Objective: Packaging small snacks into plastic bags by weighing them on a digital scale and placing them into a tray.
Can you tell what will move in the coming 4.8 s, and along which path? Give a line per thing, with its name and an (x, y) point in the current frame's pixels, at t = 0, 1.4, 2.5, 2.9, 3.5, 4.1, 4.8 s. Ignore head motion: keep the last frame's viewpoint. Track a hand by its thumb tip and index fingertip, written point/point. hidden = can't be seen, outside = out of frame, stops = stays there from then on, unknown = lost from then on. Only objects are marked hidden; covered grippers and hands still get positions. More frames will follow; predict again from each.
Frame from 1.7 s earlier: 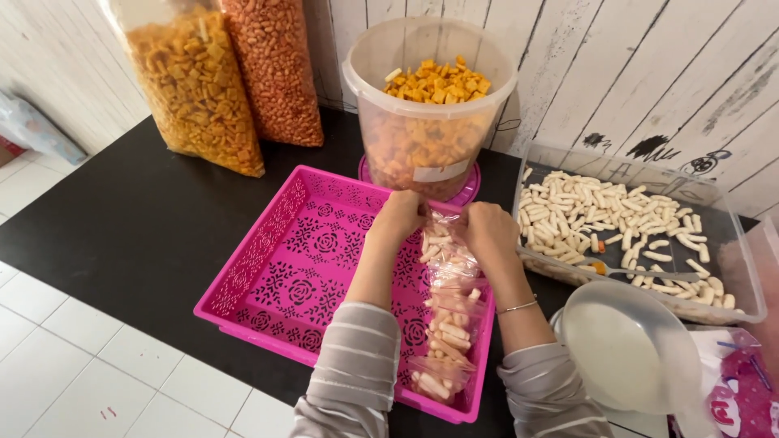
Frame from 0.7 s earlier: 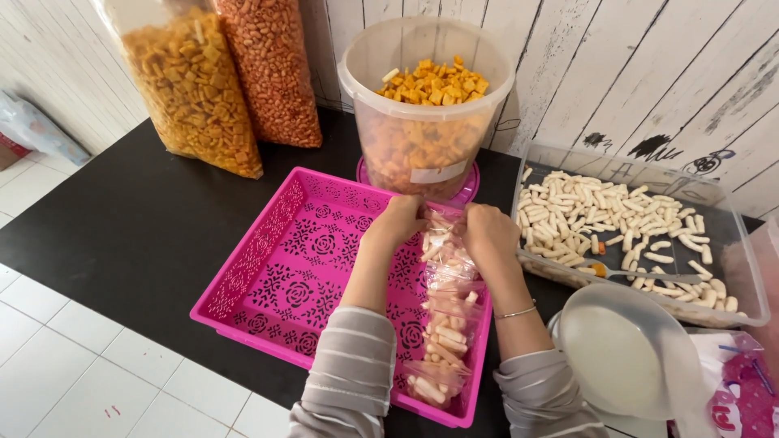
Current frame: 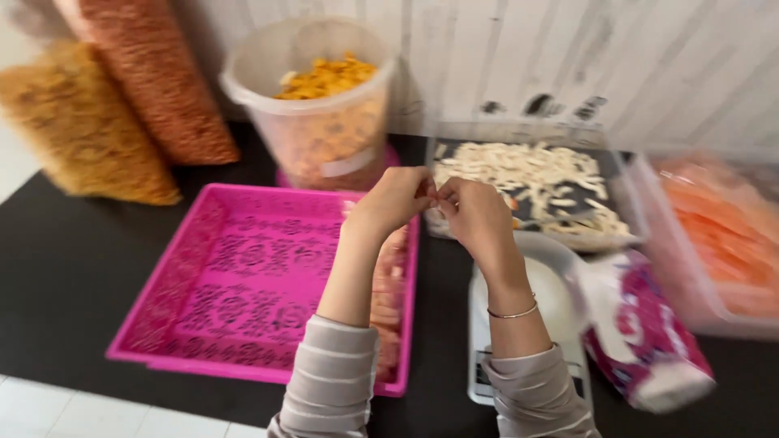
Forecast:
small clear zip bag: hidden (726, 281) (752, 278) (753, 278) (738, 259) (584, 211) (543, 209)
left hand: (430, 204)/(430, 196) (697, 276)/(702, 268) (744, 265)/(734, 266) (751, 262)/(741, 263) (737, 251)/(729, 243) (583, 201)/(580, 201) (547, 209)/(537, 199)
right hand: (442, 205)/(442, 202) (738, 299)/(736, 283) (764, 272)/outside (761, 270)/outside (748, 249)/(764, 241) (598, 209)/(603, 195) (550, 206)/(555, 198)

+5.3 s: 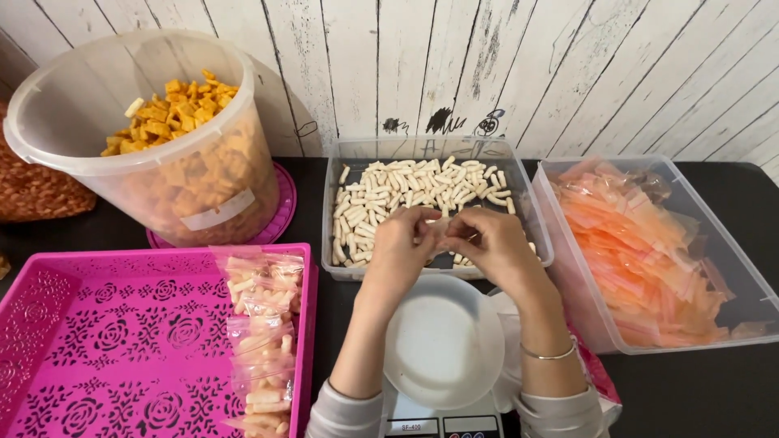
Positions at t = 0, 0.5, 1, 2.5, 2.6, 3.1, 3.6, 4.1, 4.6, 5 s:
small clear zip bag: (438, 235) (435, 235) (440, 239) (418, 231) (417, 230) (407, 229) (405, 229) (395, 229) (409, 231) (404, 219)
metal spoon: hidden hidden hidden (455, 252) (454, 252) (451, 244) (444, 234) (482, 214) (451, 210) (486, 191)
left hand: (432, 234)/(439, 218) (426, 235)/(436, 213) (459, 274)/(453, 210) (443, 250)/(422, 212) (443, 253)/(416, 208) (421, 241)/(406, 200) (421, 241)/(403, 200) (406, 245)/(393, 198) (420, 247)/(402, 197) (408, 226)/(392, 185)
right hand: (444, 245)/(448, 237) (462, 258)/(443, 248) (443, 252)/(450, 251) (478, 257)/(476, 246) (475, 256)/(476, 248) (471, 244)/(468, 234) (464, 212)/(451, 222) (525, 197)/(506, 201) (477, 191)/(462, 203) (528, 179)/(509, 186)

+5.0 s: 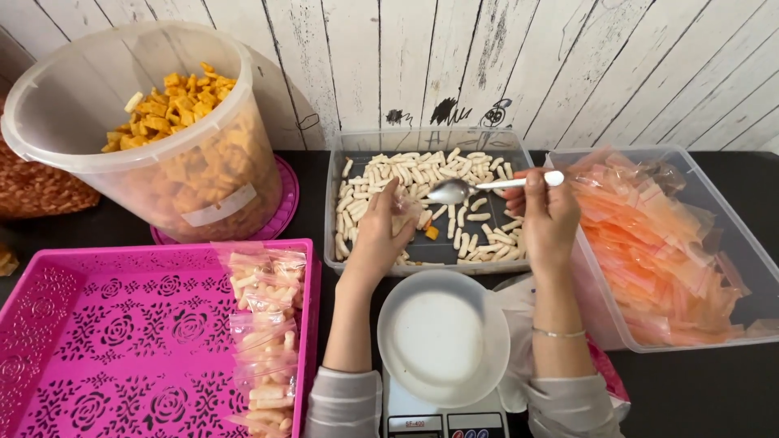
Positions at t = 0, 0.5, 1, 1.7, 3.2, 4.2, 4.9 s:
metal spoon: (493, 185) (467, 218) (464, 229) (500, 194) (471, 216) (467, 232) (501, 192)
left hand: (412, 221)/(396, 179) (432, 229)/(402, 187) (425, 226)/(405, 189) (423, 227)/(405, 188) (439, 236)/(414, 207) (433, 232)/(410, 195) (437, 238)/(420, 197)
right hand: (536, 172)/(516, 179) (495, 204)/(479, 208) (484, 210)/(471, 218) (543, 180)/(523, 182) (501, 193)/(485, 205) (492, 207)/(477, 219) (546, 177)/(525, 180)

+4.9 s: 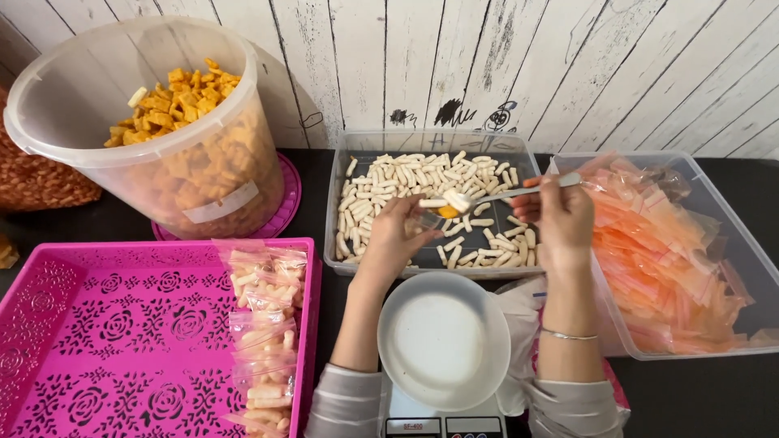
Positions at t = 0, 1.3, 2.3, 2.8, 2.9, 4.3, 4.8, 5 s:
small clear zip bag: (422, 224) (413, 213) (421, 221) (417, 217) (417, 216) (414, 216) (407, 222) (407, 222)
metal spoon: (505, 195) (488, 226) (508, 193) (457, 196) (460, 192) (493, 189) (466, 225) (464, 229)
left hand: (439, 239)/(424, 198) (436, 227)/(415, 185) (440, 239)/(422, 199) (433, 228)/(413, 190) (432, 225)/(413, 192) (431, 224)/(409, 185) (393, 200)/(398, 187) (400, 205)/(407, 196)
right hand: (550, 180)/(530, 183) (516, 203)/(503, 210) (559, 177)/(533, 183) (474, 187)/(462, 193) (485, 183)/(470, 188) (529, 179)/(508, 184) (492, 216)/(496, 214) (485, 226)/(496, 219)

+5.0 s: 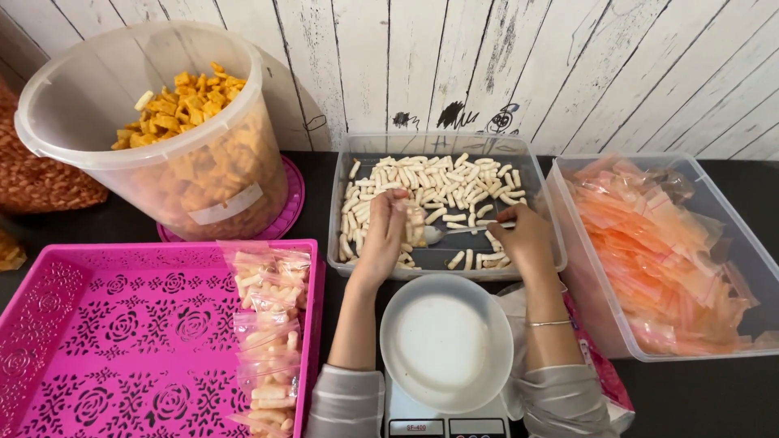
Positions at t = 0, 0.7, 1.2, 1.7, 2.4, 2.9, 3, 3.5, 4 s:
small clear zip bag: (411, 223) (430, 233) (436, 271) (440, 337) (446, 341) (451, 323) stops
metal spoon: (467, 230) hidden hidden (451, 290) stops
left hand: (404, 205)/(411, 197) (434, 219)/(422, 212) (440, 256)/(432, 249) (437, 323)/(435, 309) (436, 321)/(432, 301) (432, 300)/(420, 285) (438, 292)/(423, 282) (451, 279)/(430, 263) (444, 304)/(440, 278)
right hand: (489, 226)/(499, 220) (450, 219)/(450, 212) (455, 254)/(459, 245) (461, 316)/(464, 305) (464, 321)/(467, 310) (472, 308)/(473, 295) (478, 306)/(479, 294) (489, 309)/(490, 297) (472, 317)/(481, 290)

